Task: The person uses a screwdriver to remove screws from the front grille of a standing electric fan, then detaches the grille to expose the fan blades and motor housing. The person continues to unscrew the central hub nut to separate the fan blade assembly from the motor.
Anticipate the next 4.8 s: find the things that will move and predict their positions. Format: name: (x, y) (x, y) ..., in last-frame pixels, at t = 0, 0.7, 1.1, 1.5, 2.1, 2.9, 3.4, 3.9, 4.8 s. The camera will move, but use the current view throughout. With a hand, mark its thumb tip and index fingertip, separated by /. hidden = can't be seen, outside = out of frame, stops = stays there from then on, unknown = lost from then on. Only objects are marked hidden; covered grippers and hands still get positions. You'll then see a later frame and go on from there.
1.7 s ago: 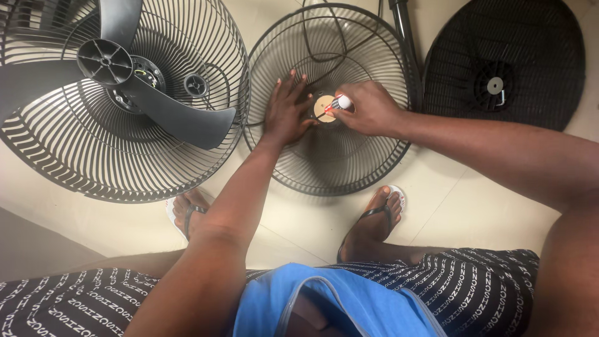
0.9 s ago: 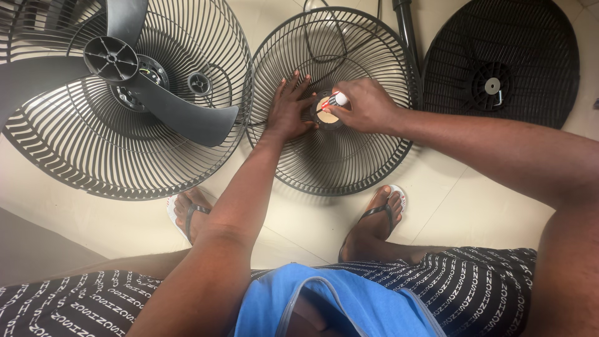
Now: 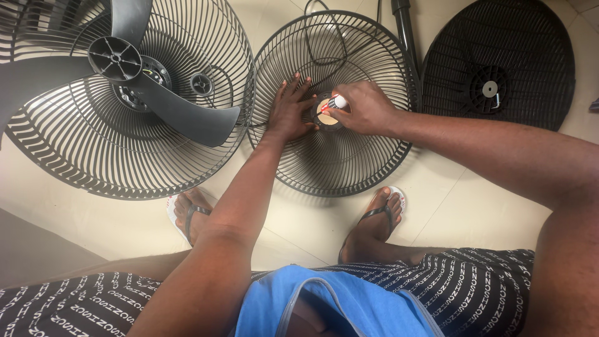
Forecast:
screwdriver with red, white and dark patterned handle: (334, 103) (322, 97) (322, 101) (326, 104) stops
right hand: (329, 113)/(340, 102) (316, 106)/(327, 93) (317, 107)/(331, 98) (323, 112)/(340, 100) (327, 115)/(326, 94) (330, 109)/(340, 92) (326, 112)/(340, 96) (325, 110)/(330, 92) (332, 109)/(332, 90)

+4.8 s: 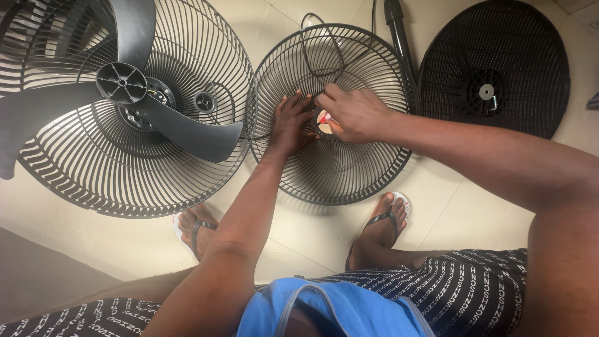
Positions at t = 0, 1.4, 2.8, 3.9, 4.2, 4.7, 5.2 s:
screwdriver with red, white and dark patterned handle: (325, 117) (339, 106) (423, 91) (418, 93) (416, 94) (412, 96) (419, 156)
left hand: (315, 140)/(314, 113) (314, 131)/(313, 129) (303, 95)/(311, 99) (323, 108)/(323, 108) (311, 93)/(315, 101) (327, 120)/(326, 119) (301, 90)/(303, 93)
right hand: (328, 122)/(328, 104) (342, 112)/(340, 101) (415, 101)/(418, 89) (408, 104)/(415, 93) (407, 105)/(412, 95) (407, 112)/(409, 101) (400, 169)/(392, 165)

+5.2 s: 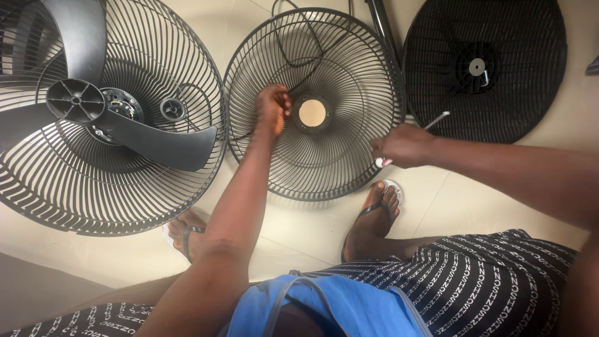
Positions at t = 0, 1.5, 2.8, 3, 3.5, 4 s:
screwdriver with red, white and dark patterned handle: (407, 143) (422, 118) (409, 105) (402, 117) (404, 134) (404, 140)
round black fan grille with tan center: (313, 111) (312, 95) (310, 92) (309, 97) (308, 104) (314, 110)
left hand: (280, 88)/(283, 90) (302, 112)/(310, 91) (330, 109)/(319, 92) (323, 104)/(313, 94) (246, 81)/(221, 69) (261, 54)/(239, 42)
right hand: (389, 158)/(381, 155) (404, 131)/(406, 125) (401, 110)/(406, 109) (396, 123)/(399, 121) (392, 133)/(395, 133) (392, 140)/(392, 135)

